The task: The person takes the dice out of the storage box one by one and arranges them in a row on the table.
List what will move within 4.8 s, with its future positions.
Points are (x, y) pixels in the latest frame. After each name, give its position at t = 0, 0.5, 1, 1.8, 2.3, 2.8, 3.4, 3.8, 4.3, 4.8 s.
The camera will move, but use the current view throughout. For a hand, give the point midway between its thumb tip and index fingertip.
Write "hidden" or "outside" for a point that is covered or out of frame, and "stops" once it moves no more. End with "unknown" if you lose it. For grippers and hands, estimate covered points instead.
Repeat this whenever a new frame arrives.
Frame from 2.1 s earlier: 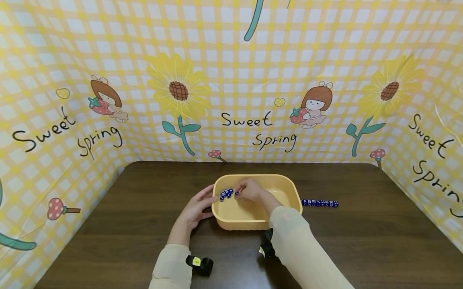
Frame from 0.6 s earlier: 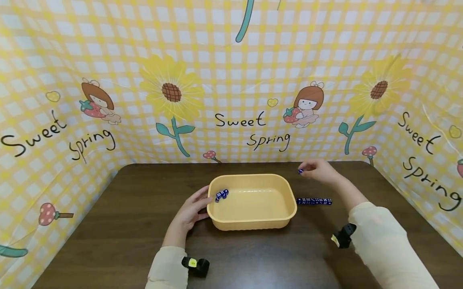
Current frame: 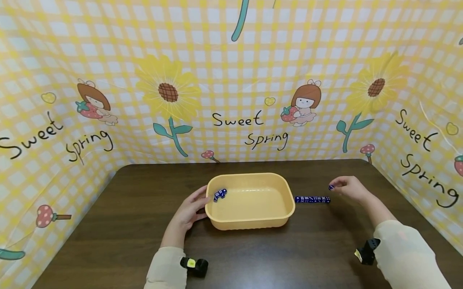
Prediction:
small blue die: (331, 187) (336, 197) (332, 199) stops
right hand: (322, 187) (325, 197) (323, 199) (325, 195) (324, 180) (304, 160) (272, 151) (253, 155) (226, 171) (214, 183)

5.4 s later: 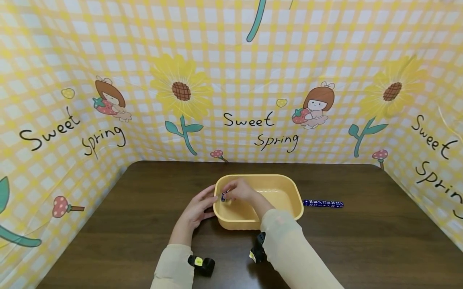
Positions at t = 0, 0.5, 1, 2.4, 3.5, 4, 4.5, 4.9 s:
small blue die: (224, 198) (224, 198) (224, 198) (226, 196) (259, 172) (286, 169) (317, 174) (336, 184)
right hand: (216, 194) (215, 197) (215, 198) (219, 198) (249, 173) (276, 169) (307, 173) (326, 183)

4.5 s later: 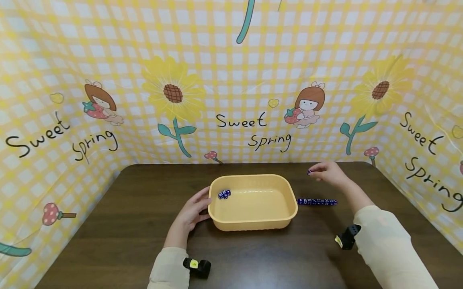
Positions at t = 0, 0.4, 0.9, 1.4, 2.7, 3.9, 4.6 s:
small blue die: (310, 173) (328, 183) (339, 194) (339, 202) stops
right hand: (301, 172) (319, 182) (330, 194) (330, 202) (331, 197) (297, 154) (261, 156)

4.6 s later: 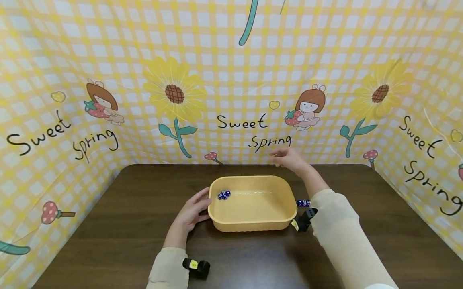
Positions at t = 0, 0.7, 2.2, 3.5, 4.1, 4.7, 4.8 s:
small blue die: (229, 193) (229, 193) (229, 193) (230, 197) (231, 197) (243, 186) (246, 183)
right hand: (262, 157) (230, 172) (219, 192) (223, 198) (224, 197) (234, 187) (239, 184)

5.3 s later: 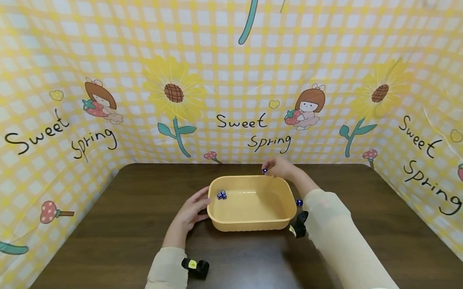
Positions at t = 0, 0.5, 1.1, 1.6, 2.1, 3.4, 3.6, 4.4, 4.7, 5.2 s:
small blue die: (265, 171) (290, 166) (319, 176) (338, 188) (343, 199) (342, 203) stops
right hand: (257, 172) (282, 166) (310, 176) (328, 188) (334, 199) (332, 202) (333, 200) (328, 168) (321, 161) (303, 152)

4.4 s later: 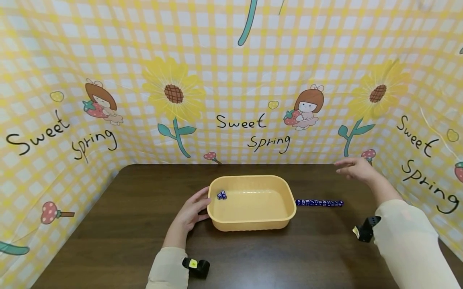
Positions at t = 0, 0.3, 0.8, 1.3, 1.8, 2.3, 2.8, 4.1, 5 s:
right hand: (327, 167) (320, 160) (302, 152) (276, 155) (255, 162) (232, 174) (221, 185) (216, 196) (218, 199)

